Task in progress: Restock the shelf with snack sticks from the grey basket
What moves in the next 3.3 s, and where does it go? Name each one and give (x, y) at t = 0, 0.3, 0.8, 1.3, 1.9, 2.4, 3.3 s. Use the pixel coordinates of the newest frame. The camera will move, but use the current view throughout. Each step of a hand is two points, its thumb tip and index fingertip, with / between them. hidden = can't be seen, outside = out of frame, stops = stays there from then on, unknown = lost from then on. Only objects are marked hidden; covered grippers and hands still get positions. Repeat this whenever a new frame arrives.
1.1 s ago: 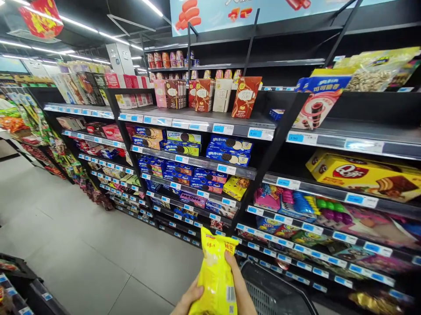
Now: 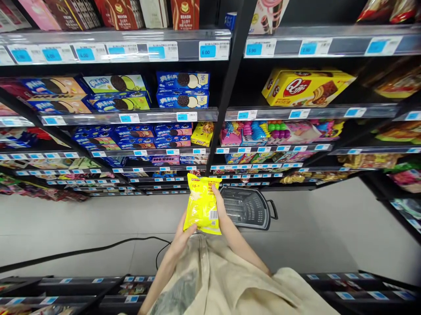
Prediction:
left hand: (194, 221)/(195, 210) (194, 220)/(195, 210) (195, 222)/(194, 208) (195, 224)/(193, 209) (197, 223)/(194, 209) (200, 231)/(205, 219) (194, 218)/(194, 210)

